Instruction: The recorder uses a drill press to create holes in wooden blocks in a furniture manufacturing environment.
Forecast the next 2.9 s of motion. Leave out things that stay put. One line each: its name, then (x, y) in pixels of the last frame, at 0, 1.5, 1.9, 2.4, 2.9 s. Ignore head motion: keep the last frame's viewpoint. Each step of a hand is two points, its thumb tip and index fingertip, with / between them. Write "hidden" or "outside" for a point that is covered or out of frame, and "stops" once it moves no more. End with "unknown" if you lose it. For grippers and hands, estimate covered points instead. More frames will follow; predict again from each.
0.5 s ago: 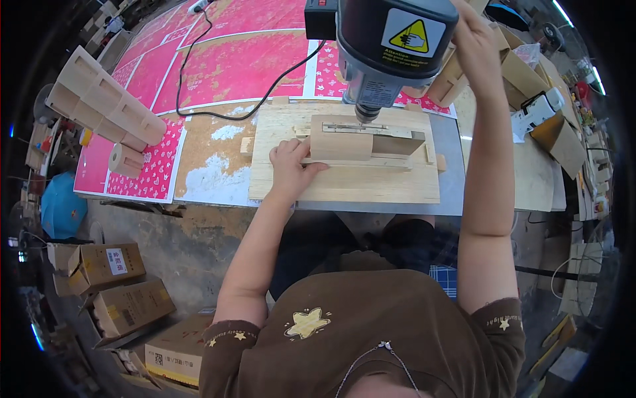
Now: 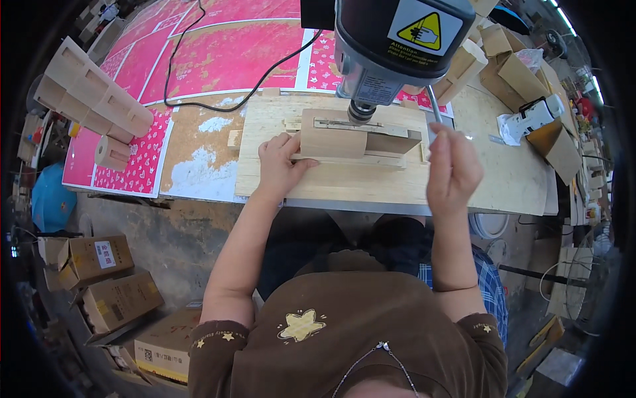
rounded wooden block with slot: (333, 134) (355, 135) (357, 136) (297, 143) (310, 182)
wooden drilling jig with metal strip: (378, 137) (378, 137) (378, 137) (374, 150) (371, 179)
drill press feed lever with red knob: (435, 109) (421, 110) (455, 27) (439, 34) (439, 34)
left hand: (316, 163)/(307, 141) (335, 162)/(327, 132) (341, 163)/(332, 137) (281, 164)/(273, 153) (291, 158)/(286, 179)
right hand: (436, 134)/(432, 129) (410, 134)/(408, 134) (451, 0)/(447, 9) (392, 155)/(400, 137) (387, 176)/(393, 158)

